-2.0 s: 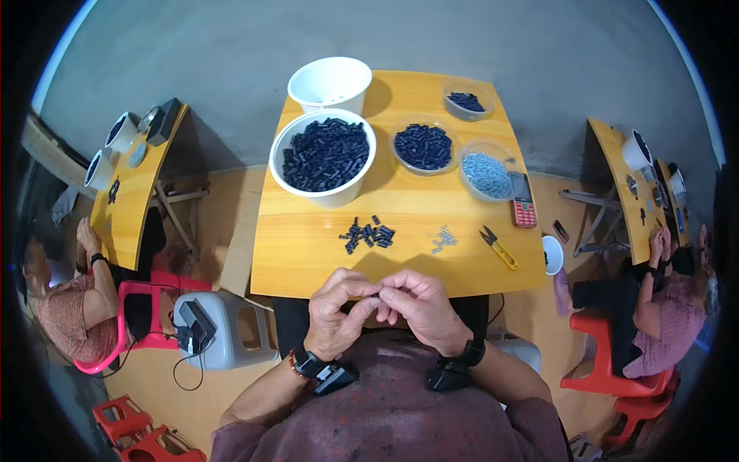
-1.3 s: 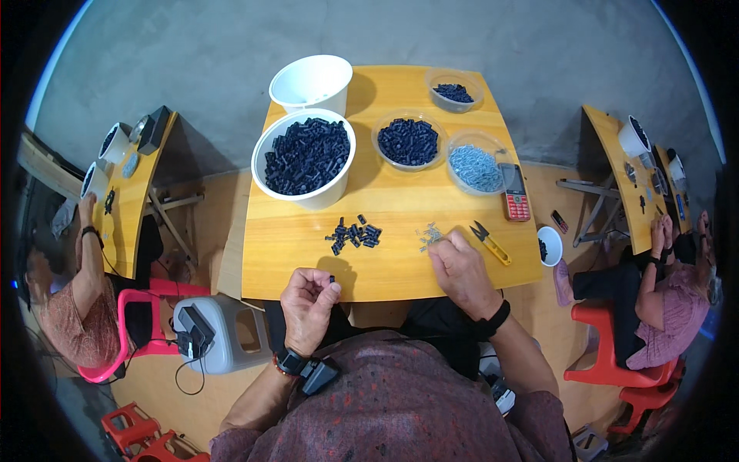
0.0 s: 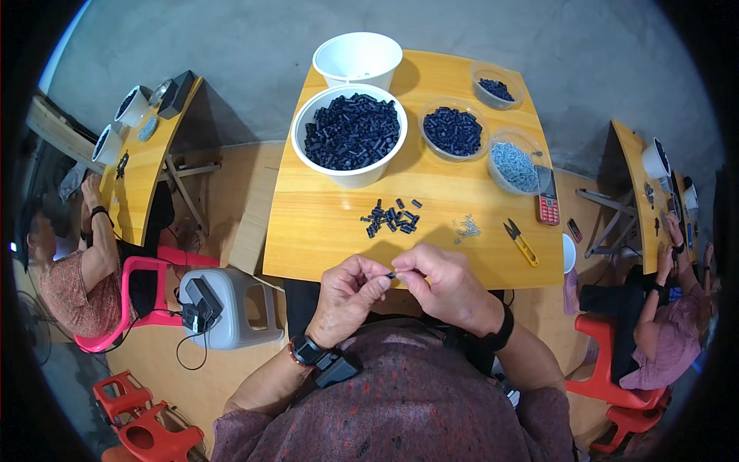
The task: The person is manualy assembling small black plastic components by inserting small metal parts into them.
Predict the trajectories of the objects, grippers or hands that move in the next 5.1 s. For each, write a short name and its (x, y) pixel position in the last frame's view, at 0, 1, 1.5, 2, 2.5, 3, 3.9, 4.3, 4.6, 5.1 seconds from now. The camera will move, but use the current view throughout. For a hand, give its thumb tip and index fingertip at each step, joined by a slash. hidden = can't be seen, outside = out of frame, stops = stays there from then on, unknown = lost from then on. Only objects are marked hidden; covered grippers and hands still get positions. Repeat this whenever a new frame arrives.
small black plastic sleeve: (390, 276) (389, 279) (385, 280) (335, 252) (339, 252) (347, 248) (367, 243) (372, 263) stops
small black plastic insert: hidden hidden hidden hidden hidden hidden (401, 248) (384, 253) (379, 256) (378, 257)
left hand: (387, 279)/(385, 276) (386, 282)/(384, 281) (380, 280)/(380, 280) (334, 255)/(334, 254) (336, 252)/(336, 253) (344, 249)/(346, 249) (365, 245)/(365, 243) (367, 265)/(367, 262) stops
right hand: (403, 274)/(402, 264) (404, 278)/(400, 271) (397, 286)/(393, 281) (405, 232)/(402, 226) (388, 239)/(382, 231) (388, 241)/(379, 231) (405, 252)/(405, 245) (392, 253)/(389, 247) (387, 257)/(384, 252) (386, 256)/(383, 253)

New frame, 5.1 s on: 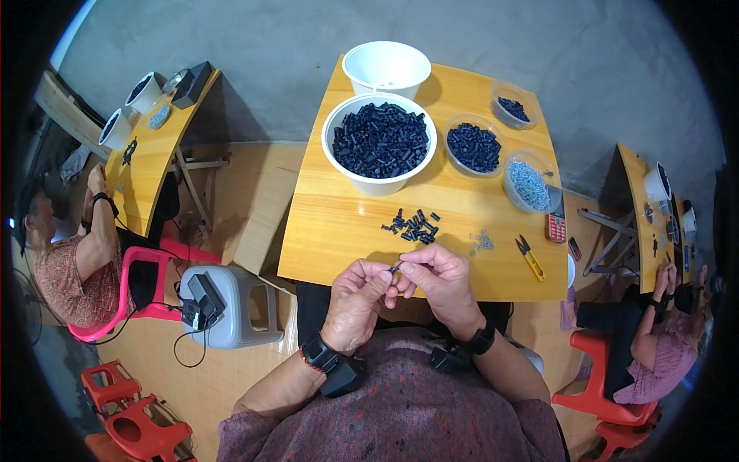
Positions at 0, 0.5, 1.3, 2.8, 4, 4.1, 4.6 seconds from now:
small black plastic sleeve: hidden hidden hidden (401, 261) (433, 292) (436, 294) (404, 258)
left hand: (385, 272)/(388, 271) (386, 271)/(387, 274) (383, 272)/(387, 274) (263, 268)/(261, 267) (412, 290)/(410, 283) (411, 292)/(409, 286) (389, 260)/(383, 256)
right hand: (407, 264)/(403, 261) (403, 264)/(400, 263) (398, 279)/(393, 262) (402, 266)/(406, 256) (417, 296)/(418, 291) (420, 297)/(421, 293) (504, 252)/(504, 249)

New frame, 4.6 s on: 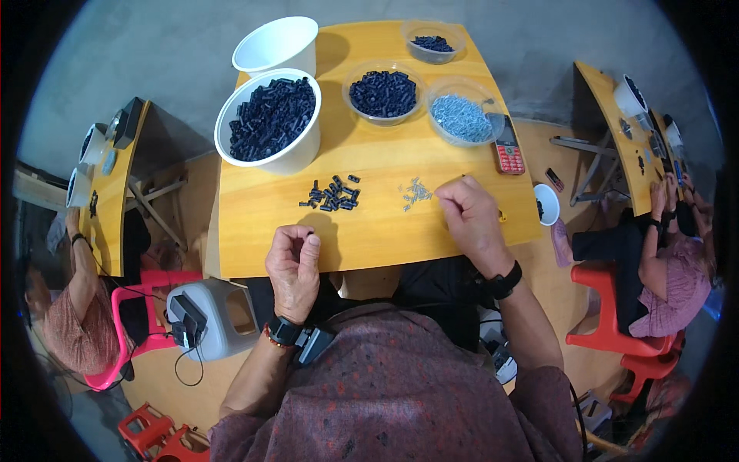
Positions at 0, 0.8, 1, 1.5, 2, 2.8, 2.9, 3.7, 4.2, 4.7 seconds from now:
small black plastic sleeve: (311, 233) (312, 235) (310, 235) (317, 246) (317, 259) (332, 270) (332, 271) (332, 269) (281, 240) (289, 238)
tiny metal spring: hidden (432, 202) (427, 200) (374, 236) (318, 255) (330, 267) (330, 269) hidden hidden hidden
left hand: (313, 237)/(308, 234) (316, 238)/(310, 236) (316, 238)/(310, 236) (317, 252)/(318, 242) (316, 263)/(313, 259) (325, 269)/(326, 267) (326, 271)/(328, 269) (329, 269)/(329, 268) (281, 243)/(278, 241) (288, 242)/(286, 240)
right hand: (446, 199)/(445, 196) (443, 206)/(443, 200) (440, 208)/(441, 203) (383, 236)/(385, 232) (330, 253)/(331, 250) (353, 270)/(346, 264) (353, 270)/(346, 265) (344, 272)/(340, 268) (339, 216)/(331, 206) (320, 211)/(316, 204)

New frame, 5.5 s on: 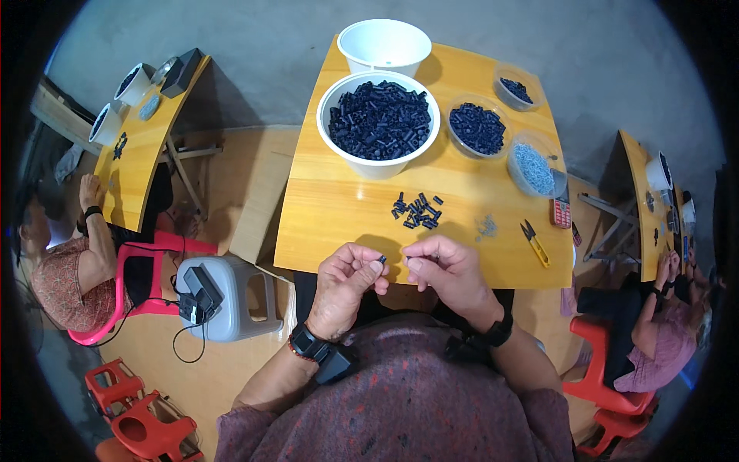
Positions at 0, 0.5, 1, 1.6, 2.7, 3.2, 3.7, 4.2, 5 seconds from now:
small black plastic sleeve: (382, 260) (396, 263) (394, 262) (394, 264) (397, 266) (395, 271) (397, 274) (398, 277) hidden
small black plastic insert: (408, 259) (401, 254) (399, 254) (399, 258) (399, 262) (398, 266) (400, 270) (400, 274) hidden
left hand: (376, 261)/(377, 258) (391, 266)/(392, 261) (391, 267)/(392, 262) (390, 267)/(390, 264) (387, 268)/(395, 268) (387, 271)/(389, 268) (395, 277)/(392, 273) (387, 274)/(397, 275) (300, 257)/(299, 256)
right hand: (413, 263)/(407, 255) (408, 255)/(403, 248) (405, 254)/(401, 248) (406, 258)/(401, 253) (396, 281)/(398, 258) (411, 266)/(406, 256) (406, 271)/(407, 271) (397, 291)/(401, 271) (398, 263)/(395, 245)

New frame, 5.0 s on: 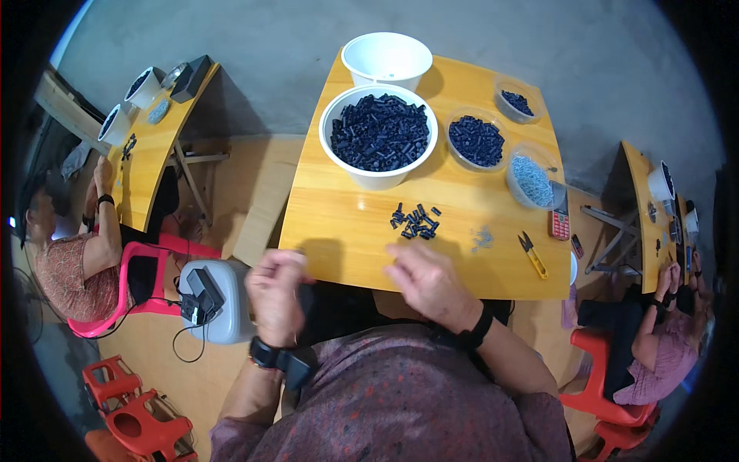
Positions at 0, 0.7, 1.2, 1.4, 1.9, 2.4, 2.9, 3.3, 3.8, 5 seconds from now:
small black plastic sleeve: hidden (404, 258) (409, 294) (408, 290) (397, 271) (412, 277) (408, 284) (408, 287) (399, 281) (367, 266)
tiny metal spring: hidden hidden hidden hidden (487, 244) (453, 271) (414, 281) hidden hidden hidden
left hand: (299, 262)/(298, 262) (274, 258)/(266, 251) (405, 296)/(402, 294) (405, 289)/(405, 287) (393, 274)/(394, 269) (407, 279)/(408, 275) (407, 288)/(402, 282) (405, 293)/(399, 286) (398, 286)/(394, 280) (367, 270)/(361, 264)
right hand: (394, 272)/(392, 253) (409, 263)/(409, 259) (415, 300)/(418, 292) (451, 285)/(453, 282) (496, 250)/(496, 248) (463, 274)/(465, 272) (424, 284)/(423, 277) (421, 285)/(419, 273) (412, 288)/(407, 287) (405, 260)/(399, 256)

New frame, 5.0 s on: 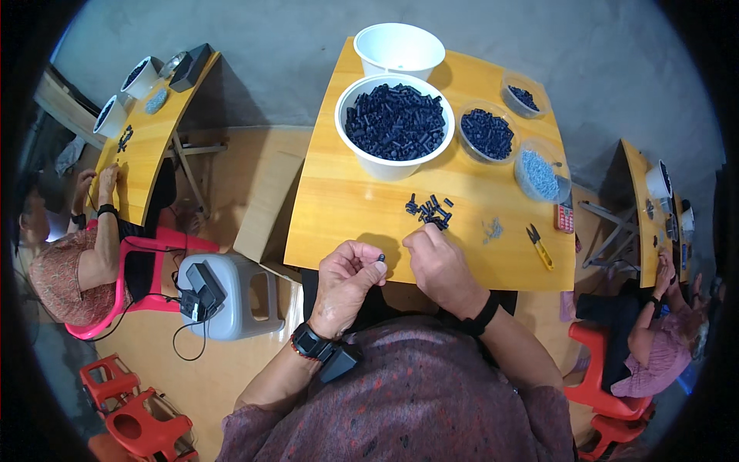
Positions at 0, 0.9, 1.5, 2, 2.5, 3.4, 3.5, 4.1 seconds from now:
small black plastic sleeve: (381, 258) (407, 271) (405, 268) (405, 271) (407, 272) (406, 276) (406, 276) (382, 276)
small black plastic insert: hidden (414, 268) (415, 266) (408, 269) (409, 269) (408, 275) (409, 275) (384, 275)
left hand: (381, 262)/(375, 256) (409, 274)/(408, 266) (405, 275)/(404, 267) (403, 277)/(400, 270) (404, 278)/(403, 270) (400, 278)/(405, 280) (400, 279)/(405, 281) (373, 283)/(373, 279)
right hand: (418, 252)/(413, 248) (422, 265)/(420, 263) (429, 262)/(428, 259) (424, 269)/(423, 267) (419, 274)/(415, 262) (410, 291)/(419, 280) (410, 292)/(419, 281) (396, 296)/(395, 269)

